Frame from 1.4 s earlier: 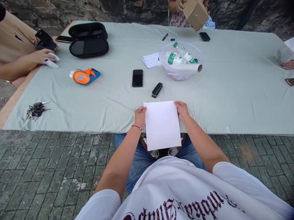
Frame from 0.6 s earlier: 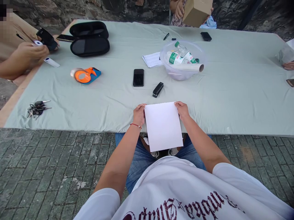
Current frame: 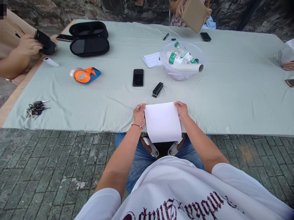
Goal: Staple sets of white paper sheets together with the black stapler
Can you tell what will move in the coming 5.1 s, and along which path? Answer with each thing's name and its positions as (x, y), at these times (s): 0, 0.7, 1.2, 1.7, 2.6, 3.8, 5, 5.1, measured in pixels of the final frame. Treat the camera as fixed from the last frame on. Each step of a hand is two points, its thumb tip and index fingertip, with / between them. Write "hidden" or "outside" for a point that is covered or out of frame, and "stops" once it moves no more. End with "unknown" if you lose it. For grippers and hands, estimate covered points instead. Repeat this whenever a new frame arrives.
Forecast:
stack of white paper sheets: (163, 122) (165, 123) (165, 123) (165, 123) (165, 123) (164, 122) (163, 101) (166, 93)
left hand: (146, 106)/(145, 105) (149, 108)/(148, 106) (150, 108)/(149, 107) (148, 108)/(148, 107) (149, 106)/(146, 106) (148, 107)/(149, 108) (144, 98)/(144, 94) (152, 104)/(152, 100)
right hand: (174, 103)/(174, 105) (175, 103)/(175, 106) (175, 103)/(175, 105) (175, 103)/(175, 105) (175, 103)/(175, 104) (176, 102)/(176, 105) (181, 102)/(177, 100) (184, 97)/(180, 95)

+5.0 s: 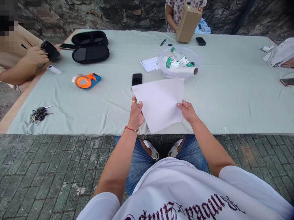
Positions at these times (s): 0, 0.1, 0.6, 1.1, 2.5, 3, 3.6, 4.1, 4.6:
stack of white paper sheets: (160, 103) (164, 95) (163, 101) (172, 102) (167, 110) (157, 113) (164, 123) (168, 130) (168, 128)
left hand: (142, 101)/(142, 97) (149, 106)/(150, 102) (156, 112)/(154, 108) (148, 112)/(147, 112) (151, 110)/(151, 107) (149, 130)/(147, 126) (147, 131)/(153, 130) (154, 117)/(158, 119) (156, 118)/(157, 116)
right hand: (178, 104)/(174, 102) (180, 99)/(177, 97) (178, 105)/(175, 102) (189, 105)/(190, 99) (182, 110)/(182, 107) (188, 114)/(184, 116) (175, 124)/(174, 123) (178, 127)/(177, 126) (182, 119)/(179, 120)

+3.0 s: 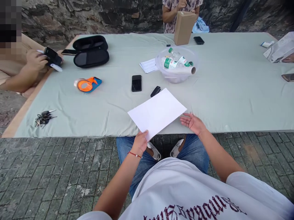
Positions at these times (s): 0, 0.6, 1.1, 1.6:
stack of white paper sheets: (157, 113) (164, 123) (168, 129) (168, 128)
left hand: (149, 130)/(148, 127) (147, 131)/(153, 130) (153, 117)/(158, 119) (155, 118)/(157, 117)
right hand: (188, 113)/(183, 115) (175, 124)/(174, 122) (178, 127)/(177, 126) (181, 118)/(179, 119)

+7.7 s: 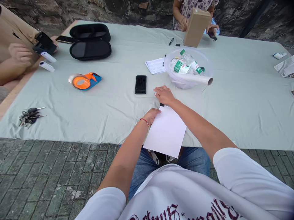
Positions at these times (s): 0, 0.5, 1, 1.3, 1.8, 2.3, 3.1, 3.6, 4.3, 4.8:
stack of white paper sheets: (166, 132) (166, 132) (167, 131) (167, 132) (167, 133) (168, 132) (170, 130) (174, 121) (174, 122) (179, 124)
left hand: (163, 112)/(163, 112) (163, 112)/(163, 111) (163, 111)/(163, 111) (163, 111)/(163, 111) (163, 111)/(163, 111) (164, 112)/(162, 111) (155, 117)/(155, 116) (160, 120)/(161, 120) stops
right hand: (157, 94)/(154, 91) (154, 96)/(153, 94) (155, 97)/(154, 96) (155, 97)/(154, 96) (153, 97)/(153, 95) (199, 109)/(196, 111) (185, 127)/(183, 125) (187, 124)/(186, 123) (190, 122)/(189, 126) (197, 121)/(197, 121)

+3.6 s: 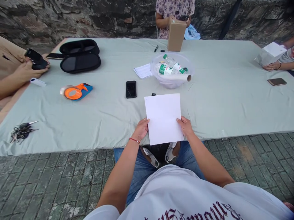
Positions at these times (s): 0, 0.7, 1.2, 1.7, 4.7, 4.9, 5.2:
stack of white paper sheets: (164, 118) (164, 119) (168, 120) (167, 120) (168, 120) (172, 120) (177, 120)
printed white paper sheet: hidden hidden hidden (140, 112) (138, 133) stops
left hand: (150, 119)/(152, 119) (149, 119)/(150, 119) (149, 118)/(151, 120) (141, 119)/(141, 118) (127, 132)/(128, 131) stops
right hand: (177, 119)/(176, 119) (179, 117)/(179, 121) (185, 116)/(186, 116) (185, 116)/(186, 117) (174, 114)/(176, 111) (179, 114)/(180, 112) (187, 116)/(187, 113)

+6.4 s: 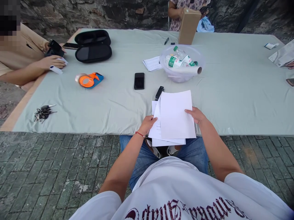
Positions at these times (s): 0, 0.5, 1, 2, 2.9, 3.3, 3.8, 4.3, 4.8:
stack of white paper sheets: (175, 116) (177, 116) (184, 114) (171, 118) (173, 101) (174, 100) (175, 114) (172, 97) (172, 92)
printed white paper sheet: (157, 141) (152, 121) (153, 121) hidden hidden hidden hidden hidden hidden
left hand: (159, 118)/(158, 120) (157, 114)/(155, 115) (156, 114)/(154, 116) (159, 111)/(153, 107) (160, 105)/(157, 89) (163, 109)/(162, 98) (164, 115)/(164, 112) (160, 102)/(161, 100) (158, 98)/(158, 92)
right hand: (184, 110)/(183, 109) (187, 113)/(188, 113) (202, 105)/(202, 106) (185, 116)/(184, 113) (188, 102)/(185, 94) (186, 106)/(183, 96) (186, 109)/(182, 104) (186, 106)/(183, 102) (187, 103)/(183, 98)

